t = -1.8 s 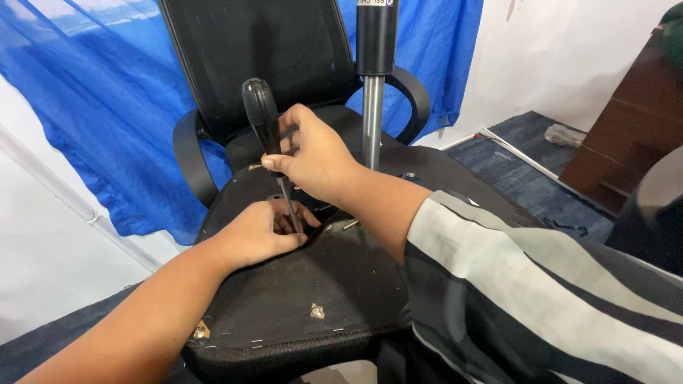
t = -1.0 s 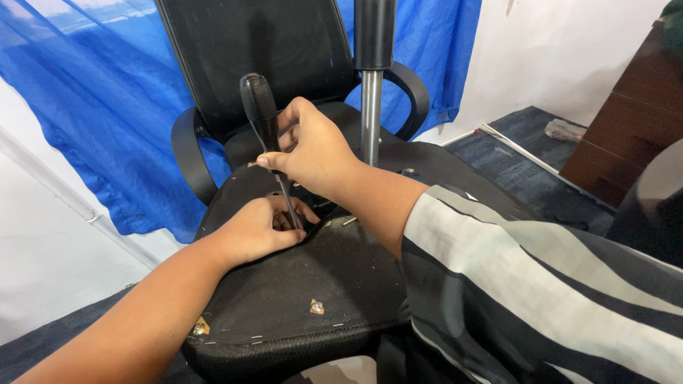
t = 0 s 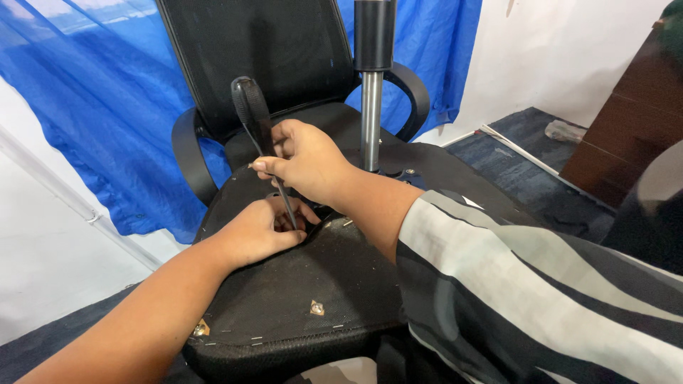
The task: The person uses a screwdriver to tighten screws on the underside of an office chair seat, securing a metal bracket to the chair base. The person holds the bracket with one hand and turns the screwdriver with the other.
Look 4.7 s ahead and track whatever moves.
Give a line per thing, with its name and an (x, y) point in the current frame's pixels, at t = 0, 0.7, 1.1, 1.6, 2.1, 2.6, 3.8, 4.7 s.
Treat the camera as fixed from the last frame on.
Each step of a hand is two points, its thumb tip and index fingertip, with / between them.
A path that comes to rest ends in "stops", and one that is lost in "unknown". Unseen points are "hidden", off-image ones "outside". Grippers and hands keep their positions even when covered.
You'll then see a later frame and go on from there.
black-handled screwdriver: (269, 155) (269, 156) (272, 153) (279, 153) (298, 135) (291, 142) stops
left hand: (301, 239)/(312, 225) (301, 238)/(310, 226) (279, 180)/(277, 161) (304, 194)/(289, 169) (332, 253)/(325, 245) (315, 229)/(311, 217) (305, 225)/(305, 225) (298, 225)/(290, 202)
right hand: (257, 161)/(264, 144) (257, 165)/(269, 148) (260, 159)/(271, 137) (268, 151)/(278, 134) (284, 126)/(298, 119) (277, 134)/(291, 123) (275, 139)/(284, 128) (278, 137)/(288, 128)

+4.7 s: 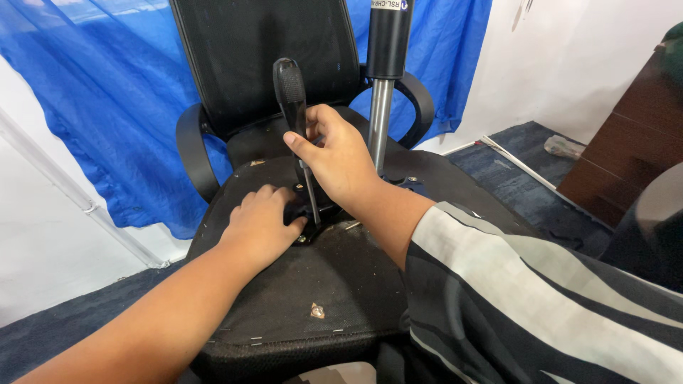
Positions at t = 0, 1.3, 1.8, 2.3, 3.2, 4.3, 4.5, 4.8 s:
black-handled screwdriver: (300, 140) (294, 155) (296, 155) (296, 155) (300, 157) (305, 157) (309, 156) (315, 159)
left hand: (301, 225)/(294, 202) (302, 242)/(302, 232) (308, 241)/(304, 238) (306, 240)/(302, 234) (304, 241)/(299, 232) (306, 242)/(294, 239) stops
right hand: (288, 137)/(298, 128) (284, 146)/(293, 133) (290, 146)/(289, 130) (291, 145)/(289, 131) (291, 148)/(315, 93) (287, 145)/(311, 124) (293, 144)/(325, 109) (311, 136)/(333, 92)

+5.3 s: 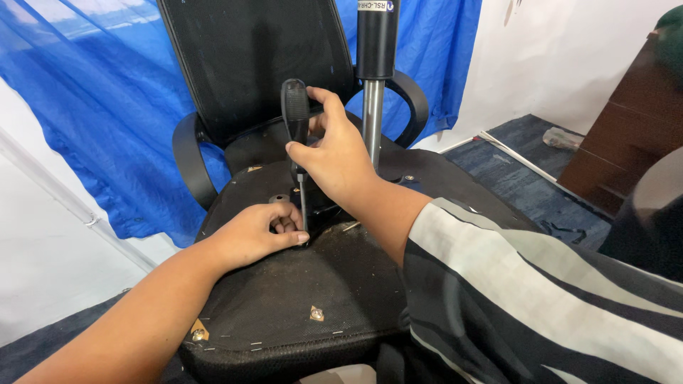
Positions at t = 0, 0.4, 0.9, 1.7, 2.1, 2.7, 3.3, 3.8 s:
black-handled screwdriver: (300, 161) (297, 159) (297, 161) (289, 160) (283, 161) (288, 157) (291, 160) (290, 163)
left hand: (305, 239)/(296, 236) (302, 242)/(291, 240) (303, 244)/(293, 243) (293, 184)/(291, 183) (297, 189)/(285, 185) (305, 232)/(302, 221) (302, 242)/(304, 233) (302, 246)/(302, 238)
right hand: (292, 148)/(311, 88) (290, 142)/(312, 94) (285, 147)/(298, 124) (267, 168)/(291, 133) (276, 156)/(286, 127) (278, 148)/(295, 111) (282, 149)/(296, 117) (280, 151)/(294, 119)

